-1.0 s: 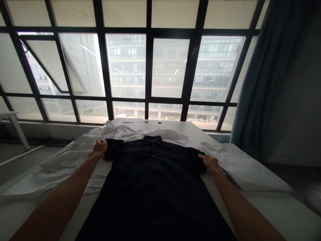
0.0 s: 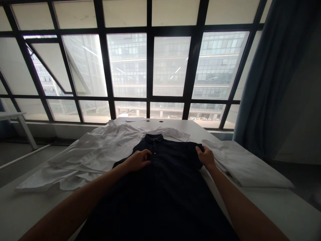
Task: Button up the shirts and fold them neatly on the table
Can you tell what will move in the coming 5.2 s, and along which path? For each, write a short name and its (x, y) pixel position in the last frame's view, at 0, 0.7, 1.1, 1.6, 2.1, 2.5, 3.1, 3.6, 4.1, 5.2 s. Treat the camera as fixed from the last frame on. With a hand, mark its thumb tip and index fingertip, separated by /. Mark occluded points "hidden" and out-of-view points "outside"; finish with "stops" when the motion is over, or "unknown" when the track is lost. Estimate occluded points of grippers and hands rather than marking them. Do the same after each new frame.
dark navy short-sleeved shirt: (155, 184) (157, 182) (154, 181) (151, 179) (154, 171) (154, 169) (154, 175) (155, 170) (154, 168) (155, 176)
left hand: (150, 162)/(152, 155) (149, 154)/(150, 151) (147, 159)/(144, 151) (148, 156)/(145, 152) (144, 141)/(140, 142) (140, 138)/(140, 141) (150, 148)/(146, 144) (149, 144)/(145, 140) (143, 139)/(141, 139) (143, 151)/(139, 147)
right hand: (197, 147)/(197, 149) (189, 147)/(189, 148) (163, 152)/(163, 147) (153, 155)/(155, 156) (166, 145)/(169, 141) (167, 140)/(169, 143) (158, 148)/(162, 144) (157, 146)/(162, 142) (167, 140)/(171, 140) (165, 152)/(170, 148)

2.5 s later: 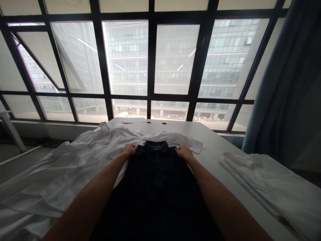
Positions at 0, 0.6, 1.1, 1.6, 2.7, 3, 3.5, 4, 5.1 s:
dark navy short-sleeved shirt: (157, 192) (157, 208) (159, 196) (157, 191) (159, 210) (159, 224) (161, 236) (162, 232) (159, 195)
left hand: (138, 147)/(138, 151) (151, 164)/(146, 156) (151, 156)/(144, 150) (142, 149)/(139, 148) (142, 170)/(137, 161) (132, 190)/(126, 176) (124, 214)/(123, 192) (122, 211)/(124, 192) (136, 182)/(137, 170)
right hand: (174, 150)/(176, 153) (164, 166)/(168, 158) (162, 161)/(168, 154) (174, 150)/(178, 150) (174, 173)/(179, 164) (185, 194)/(190, 178) unknown

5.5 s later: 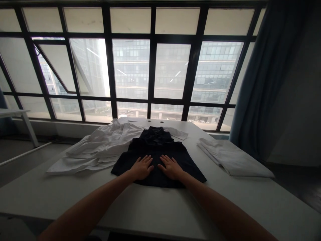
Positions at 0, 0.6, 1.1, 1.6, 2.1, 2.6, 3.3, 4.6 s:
dark navy short-sleeved shirt: (157, 158) (159, 160) (162, 167) (164, 170) (172, 170) (171, 171) (162, 170) (162, 171)
left hand: (153, 167)/(154, 160) (127, 159)/(125, 153) (132, 172)/(135, 168) (128, 169)/(135, 163) (171, 195)/(175, 189) (164, 181)/(167, 167) (161, 178)/(164, 171) (149, 168)/(147, 160)
right hand: (159, 165)/(160, 158) (191, 164)/(194, 157) (200, 173)/(197, 173) (196, 169)/(194, 167) (196, 166)/(194, 165) (198, 169)/(192, 159) (171, 180)/(163, 171) (169, 164)/(173, 160)

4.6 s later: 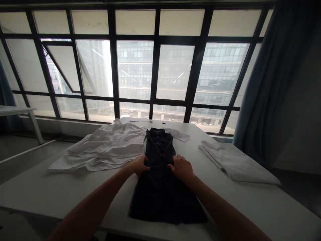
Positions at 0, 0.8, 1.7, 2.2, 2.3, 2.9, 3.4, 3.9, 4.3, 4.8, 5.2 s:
dark navy short-sleeved shirt: (161, 173) (161, 170) (161, 173) (162, 179) (163, 177) (162, 163) (161, 161) (161, 163) (161, 164) (161, 170) (159, 171)
left hand: (149, 169)/(147, 160) (157, 207)/(156, 191) (159, 174)/(157, 163) (163, 196)/(159, 177) (161, 175)/(159, 170) (149, 144)/(154, 142) (155, 141)/(154, 144) (154, 142)/(152, 137) (154, 140)/(151, 137) (160, 154)/(157, 147) (154, 155)/(152, 150)
right hand: (169, 166)/(173, 162) (163, 180)/(166, 182) (162, 170)/(166, 161) (164, 186)/(168, 170) (164, 177)/(166, 164) (177, 146)/(172, 144) (168, 141)/(167, 142) (171, 141)/(170, 140) (168, 140)/(172, 138) (162, 154)/(163, 148) (161, 158)/(163, 151)

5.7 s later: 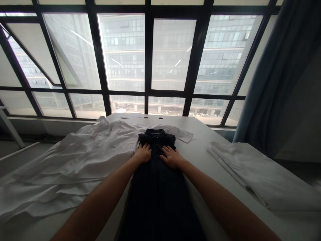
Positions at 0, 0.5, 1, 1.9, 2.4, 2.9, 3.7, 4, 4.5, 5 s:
dark navy short-sleeved shirt: (158, 177) (158, 168) (158, 174) (159, 181) (161, 185) (161, 186) (158, 188) (158, 190) stops
left hand: (151, 151)/(152, 146) (151, 140)/(149, 137) (157, 183)/(160, 168) (160, 220)/(153, 209) (156, 224)/(154, 222) (154, 216)/(147, 217) (127, 217)/(135, 193) (155, 238)/(160, 204) outside/(165, 218) outside
right hand: (160, 156)/(162, 148) (159, 144)/(161, 139) (158, 174)/(159, 160) (176, 204)/(172, 203) (184, 214)/(174, 207) (180, 235)/(172, 228) (165, 233)/(156, 233) (168, 232)/(160, 230) (163, 233)/(160, 194) (175, 223)/(172, 218)

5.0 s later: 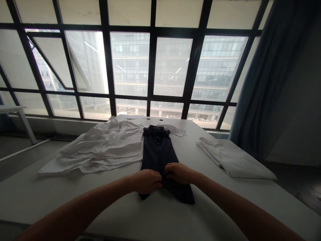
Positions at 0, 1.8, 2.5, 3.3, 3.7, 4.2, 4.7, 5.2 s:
left hand: (162, 187)/(158, 189) (147, 132)/(146, 135) unknown
right hand: (169, 178)/(168, 177) (170, 135)/(170, 138) (170, 134)/(169, 133) (163, 142)/(165, 139) (159, 143)/(158, 137) (156, 143)/(156, 138) (175, 153)/(172, 149) (176, 165)/(170, 155)

